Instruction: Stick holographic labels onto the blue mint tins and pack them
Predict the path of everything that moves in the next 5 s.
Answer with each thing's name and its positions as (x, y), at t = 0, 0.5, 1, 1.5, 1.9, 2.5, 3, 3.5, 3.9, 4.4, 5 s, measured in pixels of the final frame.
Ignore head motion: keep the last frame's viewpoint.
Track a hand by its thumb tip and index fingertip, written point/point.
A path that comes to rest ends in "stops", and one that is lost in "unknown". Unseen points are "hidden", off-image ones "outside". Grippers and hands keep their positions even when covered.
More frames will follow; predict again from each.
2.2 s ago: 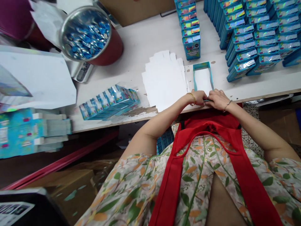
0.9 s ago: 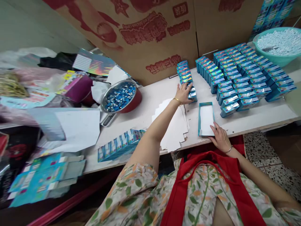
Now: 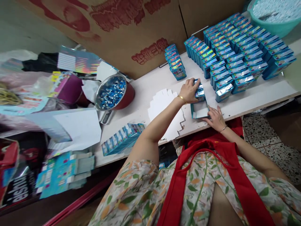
bunch of three blue mint tins: (198, 92) (192, 88) stops
bunch of three blue mint tins: (177, 68) (177, 68) (177, 68) (177, 68) (177, 68) (177, 68) (177, 68) (177, 68) (177, 68) (177, 66) (164, 96)
left hand: (199, 100)/(200, 78) (190, 116)/(192, 112) (196, 119)/(196, 112) (195, 116)/(199, 112) (200, 117)/(200, 113) (199, 120)/(199, 118) (189, 118)/(193, 118) (192, 122)/(193, 113) (190, 112)/(191, 110) (184, 74)/(178, 56) (166, 108)/(154, 82)
right hand: (203, 119)/(206, 117) (204, 117)/(205, 115) (200, 117)/(201, 117) (206, 115)/(204, 117) (208, 110)/(204, 107) (204, 112)/(202, 109) (197, 119)/(196, 119) (196, 118)/(197, 117) (197, 118)/(199, 119) stops

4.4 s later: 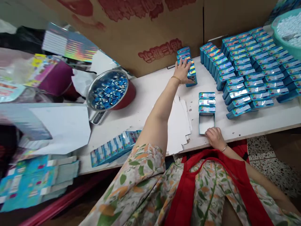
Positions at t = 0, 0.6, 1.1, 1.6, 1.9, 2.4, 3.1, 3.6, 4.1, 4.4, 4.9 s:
blue cardboard display tray: (207, 121) (206, 120) hidden hidden hidden hidden (204, 114) (198, 111) stops
bunch of three blue mint tins: (207, 104) (207, 104) (207, 104) (207, 104) (207, 104) (207, 104) (205, 99) (203, 97) (200, 98) (202, 95) (202, 95)
bunch of three blue mint tins: (190, 73) (177, 111) (204, 121) (205, 120) (206, 119) (206, 119) (207, 115) (210, 112) (210, 112) (212, 111) (212, 110)
left hand: (196, 82)/(192, 63) (177, 125)/(167, 94) (203, 136)/(204, 112) (204, 135)/(206, 113) (203, 132)/(206, 118) (205, 127)/(207, 114) (198, 129)/(197, 124) (199, 128)/(200, 128) (200, 127)/(199, 128) (197, 128)/(198, 130) (196, 128)/(199, 129)
right hand: (206, 133)/(205, 136) (205, 132)/(205, 134) (207, 133)/(205, 132) (210, 133)/(210, 131) (210, 131)/(208, 122) (207, 132)/(214, 115) (206, 131)/(213, 113) (212, 126)/(213, 115) unknown

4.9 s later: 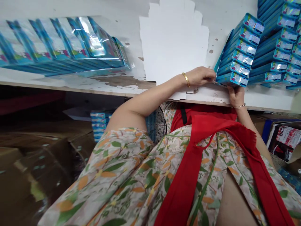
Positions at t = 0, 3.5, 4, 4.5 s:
blue cardboard display tray: (221, 59) hidden (233, 43) (233, 43)
bunch of three blue mint tins: (247, 37) outside outside (267, 33)
bunch of three blue mint tins: (238, 69) (214, 41) (282, 24) (241, 67)
left hand: (210, 82)/(212, 84) outside unknown
right hand: (228, 86)/(227, 82) (200, 69)/(259, 10) (250, 55)/outside unknown

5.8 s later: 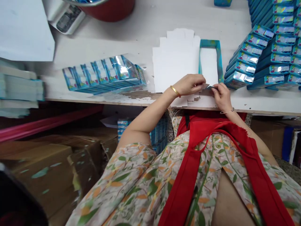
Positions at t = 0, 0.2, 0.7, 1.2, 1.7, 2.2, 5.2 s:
blue cardboard display tray: (210, 64) (214, 63) (216, 66) (216, 65) (217, 66) (219, 70) (232, 74)
left hand: (201, 86)/(203, 88) (202, 88)/(204, 89) (200, 92)/(202, 93) (202, 90)/(202, 91) (210, 94)/(209, 95) (208, 98)/(209, 89) (223, 116)/(224, 105)
right hand: (213, 88)/(211, 90) (213, 89)/(211, 90) (211, 95)/(209, 95) (213, 98)/(208, 97) (214, 98)/(214, 93) (211, 98)/(208, 98) (228, 104)/(224, 93)

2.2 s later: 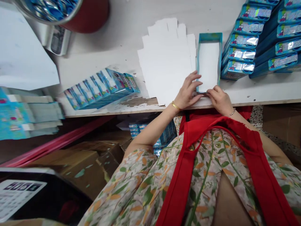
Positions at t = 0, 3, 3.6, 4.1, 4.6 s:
blue cardboard display tray: (209, 63) (222, 67) (215, 71) (207, 75) (222, 69)
left hand: (203, 95)/(204, 85) (223, 113)/(223, 100) (216, 108)/(219, 100) (212, 110)/(217, 103) (209, 98)/(202, 90)
right hand: (208, 94)/(205, 94) (226, 100)/(221, 87) (223, 97)/(220, 87) (216, 102)/(212, 91) (223, 100)/(223, 84)

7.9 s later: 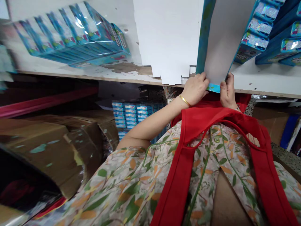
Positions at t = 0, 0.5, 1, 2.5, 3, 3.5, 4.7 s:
blue cardboard display tray: (224, 38) (236, 35) (227, 21) (248, 111) (251, 102) (247, 113) (242, 124)
left hand: (206, 91)/(208, 85) (210, 83)/(211, 74) (203, 71)/(202, 71) (213, 88)/(217, 77) (223, 71)/(224, 70) (228, 95)/(228, 91) (233, 124)/(229, 119)
right hand: (222, 81)/(220, 71) (231, 79)/(227, 68) (218, 74)/(216, 77) unknown

